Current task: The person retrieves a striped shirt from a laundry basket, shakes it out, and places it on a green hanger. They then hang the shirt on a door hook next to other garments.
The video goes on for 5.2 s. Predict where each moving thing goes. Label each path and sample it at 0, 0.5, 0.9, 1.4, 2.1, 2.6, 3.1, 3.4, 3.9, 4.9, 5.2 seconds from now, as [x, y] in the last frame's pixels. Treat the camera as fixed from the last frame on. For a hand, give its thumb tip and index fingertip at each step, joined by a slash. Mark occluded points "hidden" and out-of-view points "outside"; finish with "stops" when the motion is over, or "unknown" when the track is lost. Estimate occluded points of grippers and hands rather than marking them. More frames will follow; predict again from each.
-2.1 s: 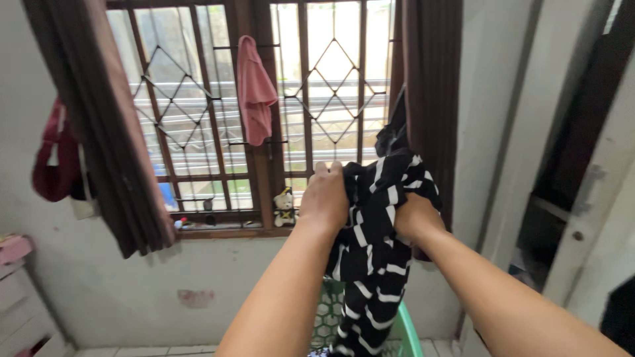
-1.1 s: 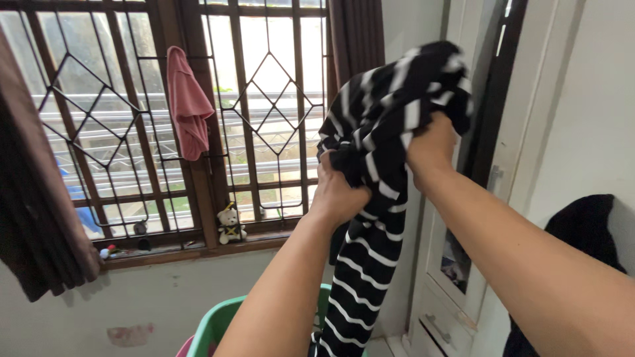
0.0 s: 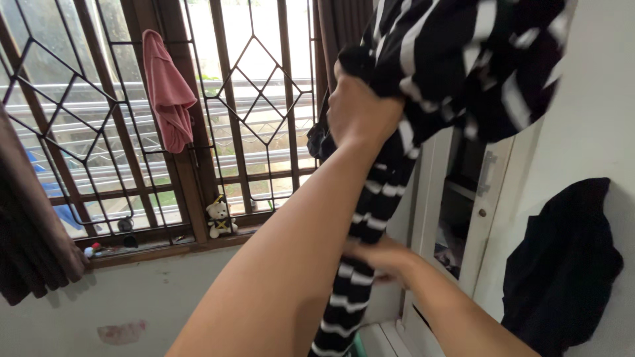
black and white striped shirt: [427, 89] [423, 126] [461, 172] [474, 214] [465, 275] [461, 301] [447, 298] [447, 301] [436, 288] [458, 307] [458, 312]
left hand: [399, 98]/[344, 69] [386, 118]/[337, 82] [406, 151]/[388, 109] [435, 200]/[413, 156] [430, 232]/[427, 204] [441, 251]/[449, 224] [433, 251]/[454, 218] [426, 248]/[451, 200] [423, 242]/[424, 224] [417, 234]/[392, 240] [397, 247]/[393, 244]
right hand: [344, 245]/[366, 234] [452, 177]/[458, 183] [454, 187]/[461, 191] [472, 260]/[479, 254] [523, 223]/[521, 207] [454, 262]/[453, 229] [463, 237]/[457, 229] [469, 223]/[470, 222] [471, 214]/[478, 217] [551, 221]/[551, 229] [554, 239]/[549, 235]

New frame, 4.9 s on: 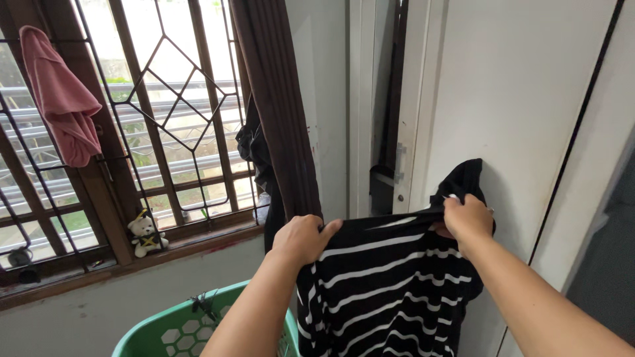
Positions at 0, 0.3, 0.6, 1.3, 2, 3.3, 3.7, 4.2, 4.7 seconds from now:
black and white striped shirt: [382, 288] [384, 292] [391, 292] [378, 305] [365, 338] outside outside outside outside
left hand: [340, 225]/[320, 234] [324, 240]/[321, 238] [335, 232]/[328, 225] [319, 257]/[329, 229] [306, 318]/[323, 286] outside/[296, 351] outside outside outside
right hand: [450, 199]/[451, 206] [455, 214]/[453, 211] [454, 232]/[438, 225] [409, 260]/[414, 254] [416, 273]/[395, 273] [392, 277]/[390, 269] [396, 282]/[389, 276] [393, 298]/[387, 294] [389, 318]/[383, 313]

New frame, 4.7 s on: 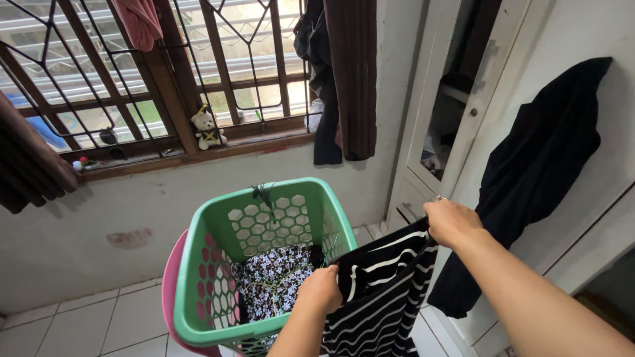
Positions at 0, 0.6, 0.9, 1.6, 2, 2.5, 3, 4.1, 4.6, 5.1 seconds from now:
black and white striped shirt: [379, 297] [349, 327] [340, 329] [331, 318] [319, 300] [302, 284] [292, 283] [283, 279] [292, 287] [287, 285]
left hand: [331, 290]/[335, 272] [303, 308]/[311, 286] [293, 319]/[303, 296] [283, 322]/[290, 296] [265, 294]/[271, 281] [254, 298]/[261, 295] [257, 304]/[262, 306] [258, 293]/[262, 297] [264, 294]/[267, 296] [259, 289]/[261, 288]
right hand: [438, 223]/[433, 218] [413, 240]/[407, 236] [398, 240]/[395, 236] [372, 235]/[367, 232] [352, 229]/[344, 228] [324, 243]/[322, 241] [317, 265]/[316, 261] [289, 272]/[288, 267] [286, 273]/[287, 269] [278, 272]/[278, 267]

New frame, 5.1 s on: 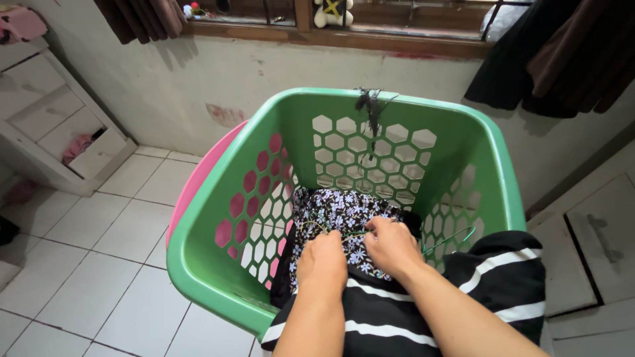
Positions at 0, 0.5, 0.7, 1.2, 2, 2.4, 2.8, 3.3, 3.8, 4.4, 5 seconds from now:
black and white striped shirt: [407, 312] [398, 321] [393, 313] [427, 291] stops
green wire hanger: [427, 250] [427, 250] [427, 250] [427, 250] [427, 250] [427, 250] [427, 250] [415, 261] [415, 263] [409, 244] [399, 223]
left hand: [332, 247]/[335, 247] [332, 245]/[335, 242] [321, 250]/[323, 245] [336, 243]/[318, 260] [354, 247]/[334, 219] [348, 251]/[329, 230] [340, 258]/[323, 230] [349, 246]/[328, 225] [352, 240]/[333, 221] [348, 259]/[329, 245] [377, 281]/[353, 250]
right hand: [370, 235]/[371, 227] [374, 230]/[374, 221] [384, 239]/[387, 224] [368, 244]/[375, 237] [383, 267]/[383, 239] [396, 271]/[391, 253] [364, 298]/[360, 268] [398, 259]/[387, 240] [418, 263]/[415, 255] [409, 238]/[406, 235] [395, 208]/[397, 209]

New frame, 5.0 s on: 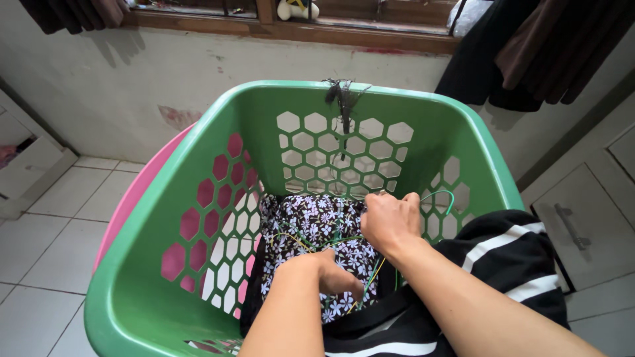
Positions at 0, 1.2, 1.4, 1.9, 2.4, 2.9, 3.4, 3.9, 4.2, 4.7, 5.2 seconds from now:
black and white striped shirt: [427, 322] [427, 322] [427, 322] [427, 322] [427, 322] [427, 322] [427, 322] [427, 322] [429, 314] [415, 313] [462, 284]
green wire hanger: [377, 230] [339, 198] [347, 211] [337, 213] [334, 222] [347, 238] [361, 235] [358, 238] [358, 238] [383, 233] [410, 209]
left hand: [356, 297]/[327, 262] [339, 277]/[339, 261] [320, 271]/[305, 258] [328, 275]/[322, 267] [354, 268]/[340, 277] [306, 264]/[300, 271] [360, 282]/[332, 331] [326, 297]/[304, 328] [324, 322]/[300, 332] [294, 270]/[299, 257] [299, 206]/[297, 205]
right hand: [370, 213]/[372, 214] [336, 206]/[343, 204] [344, 209]/[351, 207] [332, 204]/[340, 203] [338, 198]/[350, 177] [355, 205]/[357, 195] [380, 191]/[378, 187] [367, 198]/[368, 193] [361, 194]/[356, 189] [367, 189]/[364, 182] [376, 165]/[363, 159]

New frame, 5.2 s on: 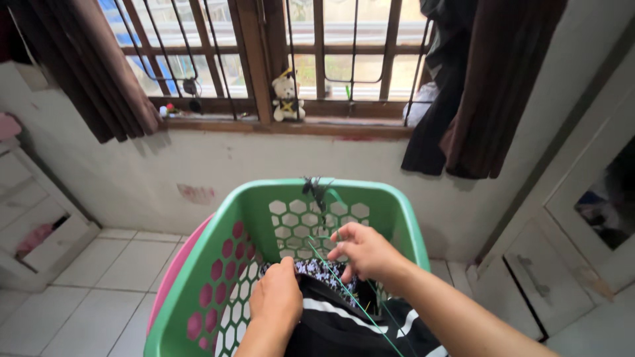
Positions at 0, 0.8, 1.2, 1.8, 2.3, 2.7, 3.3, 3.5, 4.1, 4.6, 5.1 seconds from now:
black and white striped shirt: [347, 329] [401, 332] outside outside outside outside outside outside outside outside outside
green wire hanger: [352, 283] [411, 247] [438, 254] [533, 246] outside outside outside outside hidden hidden hidden
left hand: [290, 277]/[290, 276] [298, 273]/[291, 262] [363, 250]/[350, 234] [481, 191]/[452, 166] [588, 166]/[581, 138] outside outside outside outside outside outside
right hand: [340, 247]/[333, 241] [370, 216]/[373, 219] [391, 206]/[398, 208] [479, 180]/[484, 180] [601, 166]/[608, 172] outside outside outside unknown

